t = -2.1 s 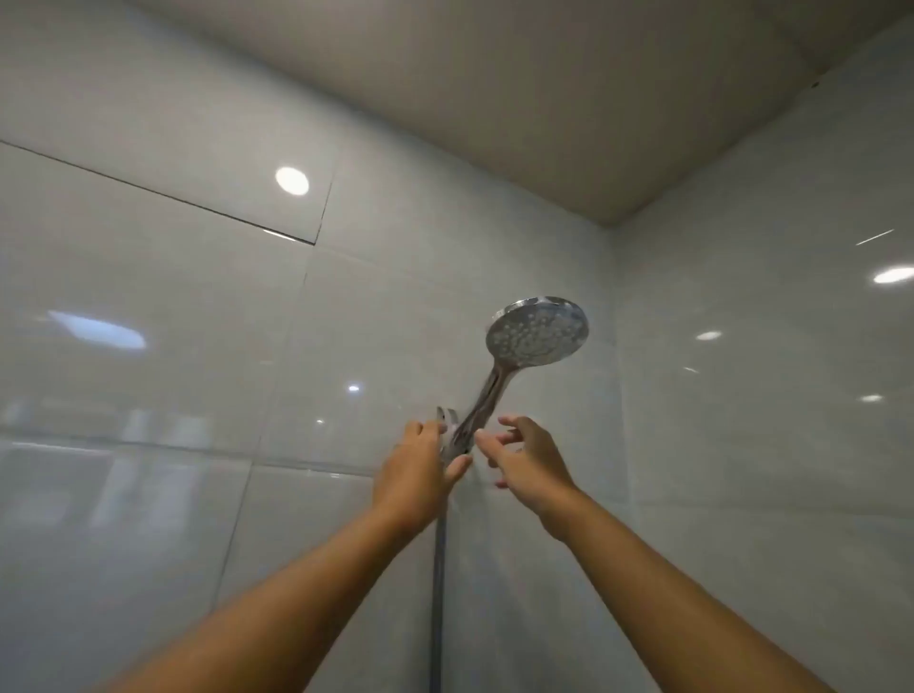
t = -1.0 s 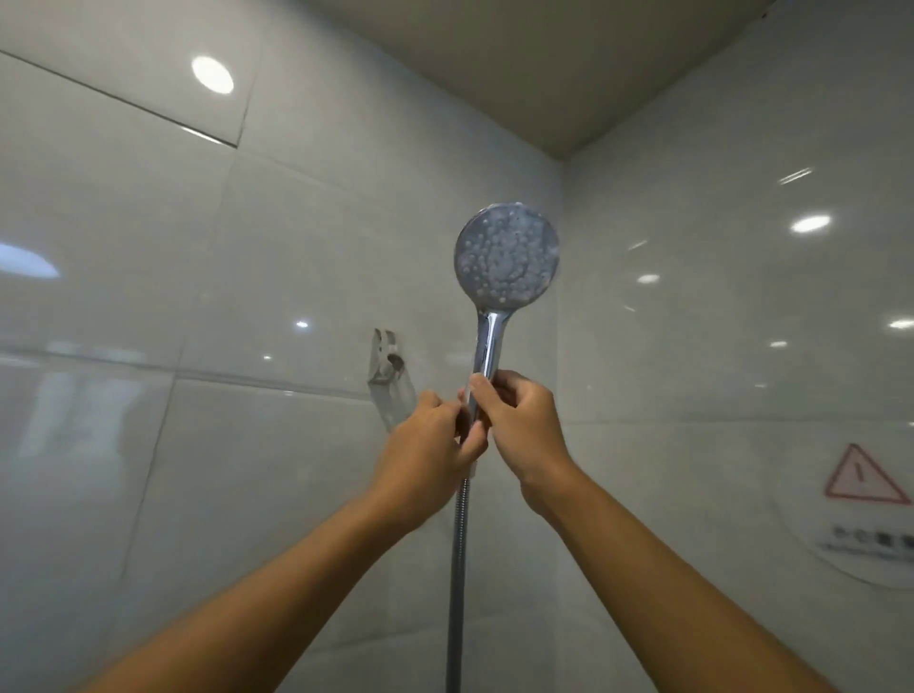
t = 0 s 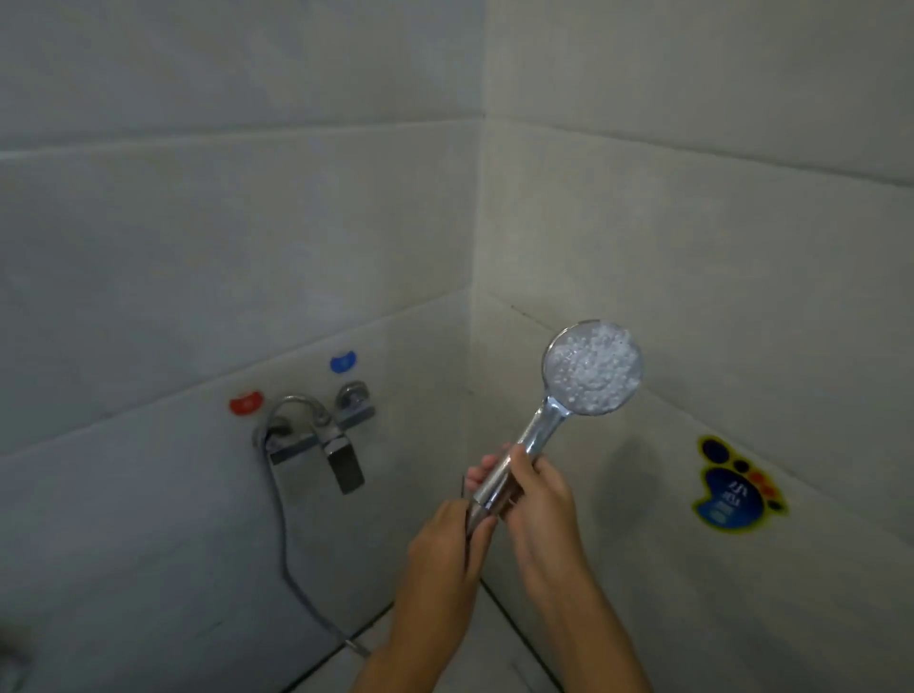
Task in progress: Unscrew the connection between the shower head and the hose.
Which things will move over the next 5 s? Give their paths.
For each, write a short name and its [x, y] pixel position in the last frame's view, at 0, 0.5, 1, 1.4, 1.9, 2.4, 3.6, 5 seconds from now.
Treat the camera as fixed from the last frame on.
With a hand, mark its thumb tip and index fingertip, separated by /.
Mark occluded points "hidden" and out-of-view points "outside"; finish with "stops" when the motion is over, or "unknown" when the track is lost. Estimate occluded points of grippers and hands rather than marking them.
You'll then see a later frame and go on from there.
chrome handheld shower head: [568, 396] [579, 437] [572, 454] [574, 465] [573, 470] [561, 477] [569, 503] [568, 508]
flexible metal shower hose: [283, 550] [304, 553] [301, 553] [287, 572] [304, 559] [290, 577] [287, 591] [293, 587]
left hand: [492, 519]/[487, 529] [518, 563]/[499, 561] [497, 586]/[483, 582] [485, 591]/[488, 605] [489, 598]/[478, 614] [486, 615]/[466, 610] [468, 640]/[475, 663] [487, 653]/[473, 636]
right hand: [510, 449]/[497, 456] [522, 482]/[512, 492] [517, 498]/[502, 507] [518, 505]/[503, 514] [517, 506]/[502, 516] [507, 514]/[491, 524] [511, 536]/[497, 547] [514, 541]/[498, 554]

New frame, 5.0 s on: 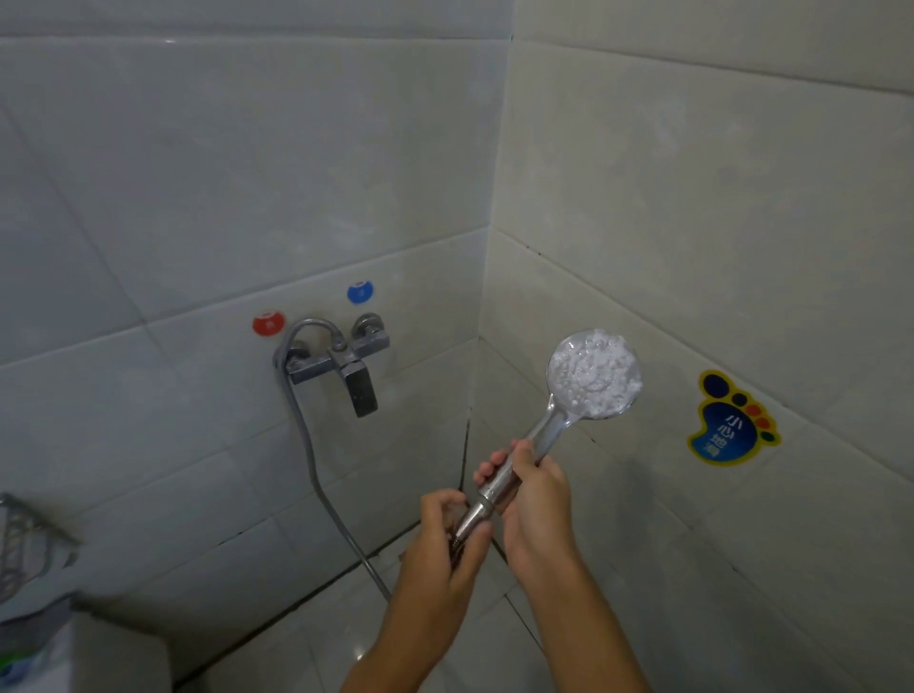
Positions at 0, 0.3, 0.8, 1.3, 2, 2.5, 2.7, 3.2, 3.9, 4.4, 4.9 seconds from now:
chrome handheld shower head: [573, 403] [571, 406] [579, 411] [576, 430] [516, 606] [500, 668] [487, 683] [470, 688] outside [478, 670] [453, 582]
flexible metal shower hose: [314, 479] [317, 480] [316, 480] [334, 464] [386, 499] [402, 559] [400, 584] [399, 620] [409, 618] [310, 482] [310, 482]
left hand: [490, 527]/[478, 513] [477, 526]/[475, 532] [483, 527]/[483, 545] [465, 543]/[466, 538] [448, 628]/[442, 638] [427, 691]/[429, 690] outside outside outside [422, 664]/[425, 666] [372, 602]/[378, 600]
right hand: [519, 441]/[504, 450] [515, 444]/[501, 452] [524, 443]/[510, 452] [525, 471]/[516, 477] [510, 657]/[508, 662] outside outside outside outside outside [444, 638]/[437, 650]

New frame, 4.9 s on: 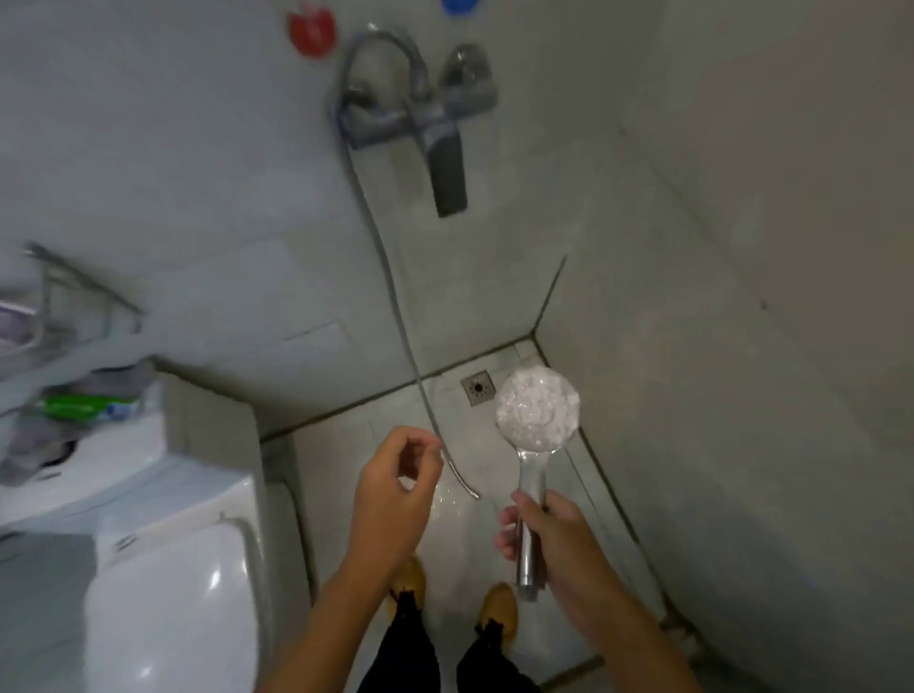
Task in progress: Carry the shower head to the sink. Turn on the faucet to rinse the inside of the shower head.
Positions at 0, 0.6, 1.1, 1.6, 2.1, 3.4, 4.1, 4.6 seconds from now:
chrome handheld shower head: [536, 442] [247, 564] outside outside outside outside outside outside
left hand: [436, 450]/[443, 450] outside outside outside outside outside outside outside
right hand: [516, 498]/[505, 507] [264, 648]/[263, 670] outside outside outside outside outside outside

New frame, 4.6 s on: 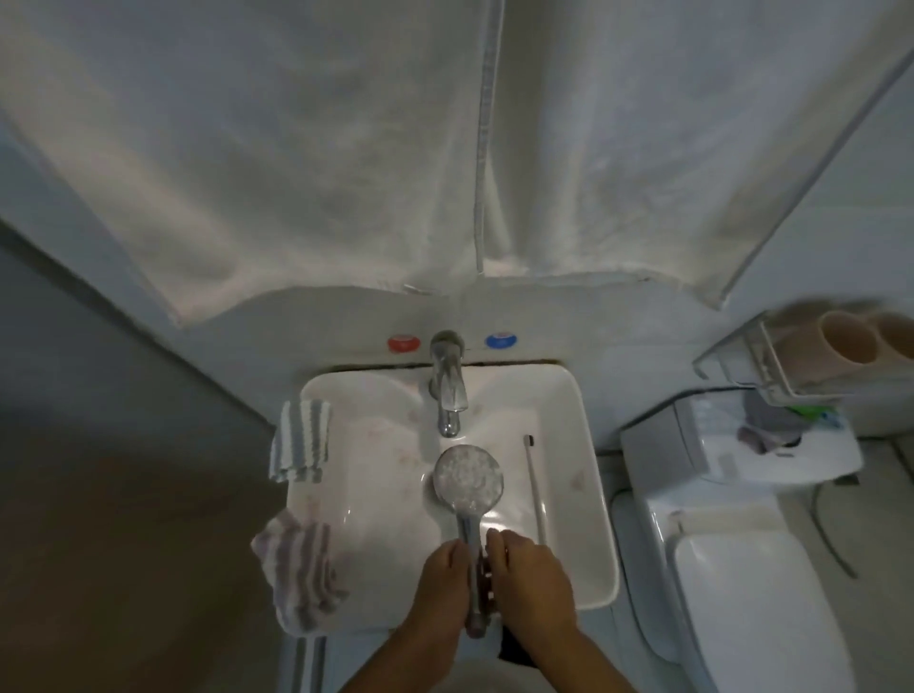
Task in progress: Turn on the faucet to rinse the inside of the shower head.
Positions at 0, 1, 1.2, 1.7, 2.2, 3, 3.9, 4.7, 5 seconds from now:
chrome handheld shower head: [468, 507] [440, 490] [440, 492] [444, 495] [449, 491] [450, 486] [455, 482] [453, 470] [468, 462]
left hand: [468, 544]/[489, 563] [428, 538]/[449, 553] [430, 537]/[450, 554] [434, 537]/[453, 551] [438, 534]/[458, 551] [436, 528]/[458, 544] [439, 519]/[456, 528] [450, 512]/[448, 525] [465, 502]/[458, 513]
right hand: [495, 538]/[491, 555] [448, 354]/[442, 381] [447, 355]/[444, 381] [447, 355]/[444, 379] [448, 352]/[443, 377] [449, 350]/[442, 374] [547, 519]/[548, 510] [533, 513]/[537, 514] [551, 494]/[549, 496]

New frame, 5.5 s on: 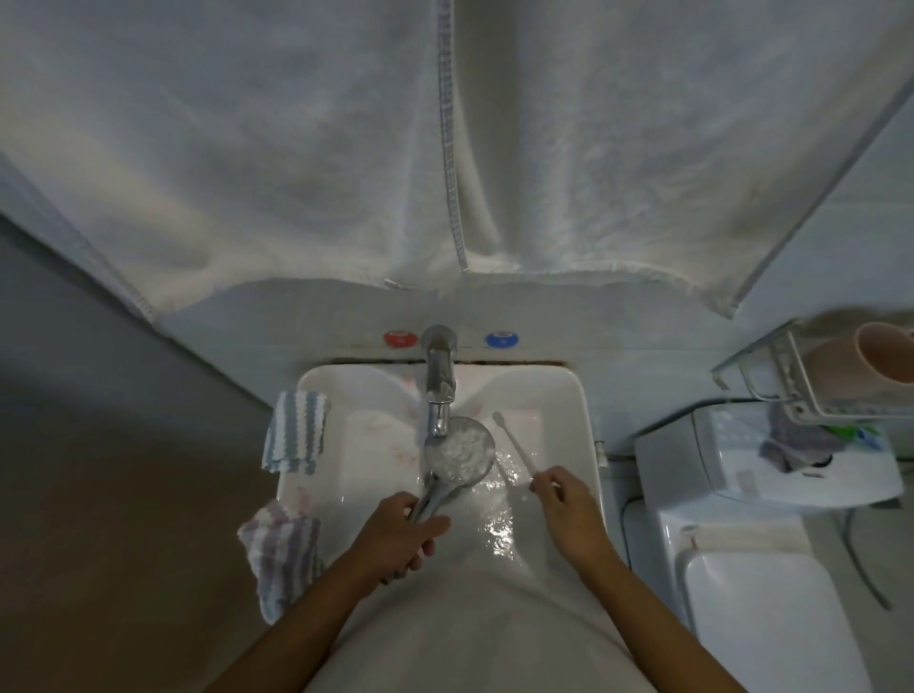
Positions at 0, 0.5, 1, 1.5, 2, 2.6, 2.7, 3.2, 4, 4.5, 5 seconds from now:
chrome handheld shower head: [448, 474] [449, 468] [446, 468] [450, 472] [442, 463] [435, 460] [435, 461] [444, 447] [449, 442] [429, 452] [423, 450]
white toothbrush: [518, 449] [478, 444] [478, 445] [481, 449] [463, 481] [458, 478] [472, 465] [456, 471] [471, 469] [482, 462] [466, 475]
left hand: [447, 517]/[431, 522] [431, 515]/[426, 523] [430, 509]/[412, 522] [429, 510]/[409, 520] [425, 505]/[407, 516] [420, 498]/[401, 517] [420, 498]/[402, 516] [426, 486]/[408, 502] [429, 483]/[415, 496] [417, 492]/[399, 511] [410, 492]/[395, 510]
right hand: [539, 478]/[533, 494] [503, 463]/[504, 486] [501, 464]/[505, 485] [502, 463]/[507, 480] [484, 489]/[494, 506] [481, 486]/[492, 502] [492, 474]/[500, 491] [484, 482]/[493, 498] [498, 480]/[504, 499] [505, 475]/[509, 494] [499, 485]/[504, 503]

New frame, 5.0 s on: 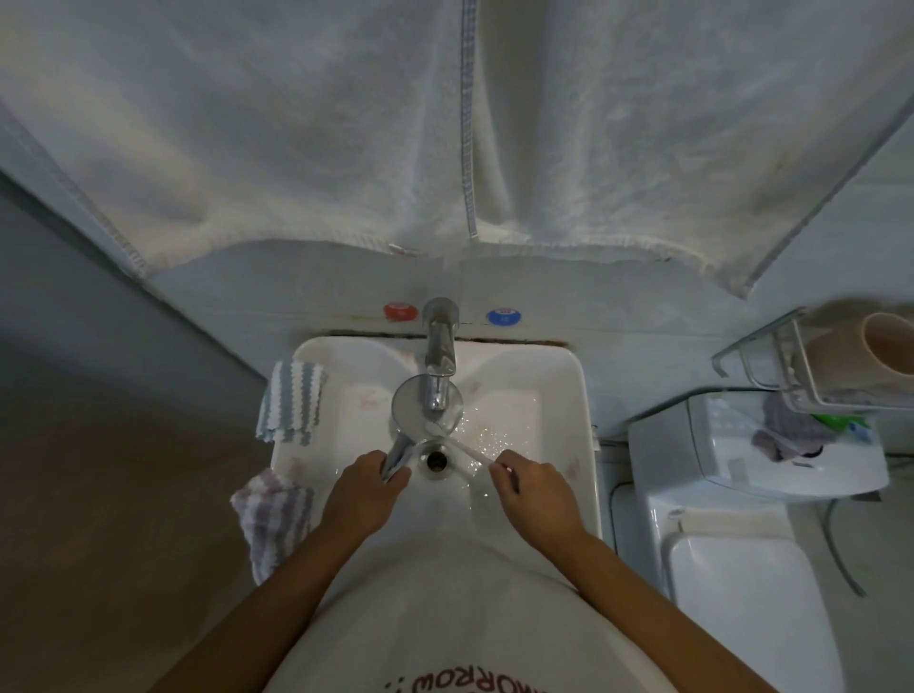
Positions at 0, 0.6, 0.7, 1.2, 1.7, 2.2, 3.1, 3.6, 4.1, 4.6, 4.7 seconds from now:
white toothbrush: [464, 449] [473, 444] [475, 438] [472, 435] [468, 441] [468, 444] [470, 439] [468, 435] [475, 431] [456, 449] [471, 437]
left hand: [406, 465]/[391, 483] [408, 455]/[394, 477] [409, 455]/[395, 476] [406, 462]/[393, 486] [402, 473]/[388, 493] [402, 483]/[385, 501] [402, 484]/[384, 498] [395, 469]/[382, 489] [401, 461]/[387, 485] [407, 463]/[394, 486] [411, 465]/[395, 487]

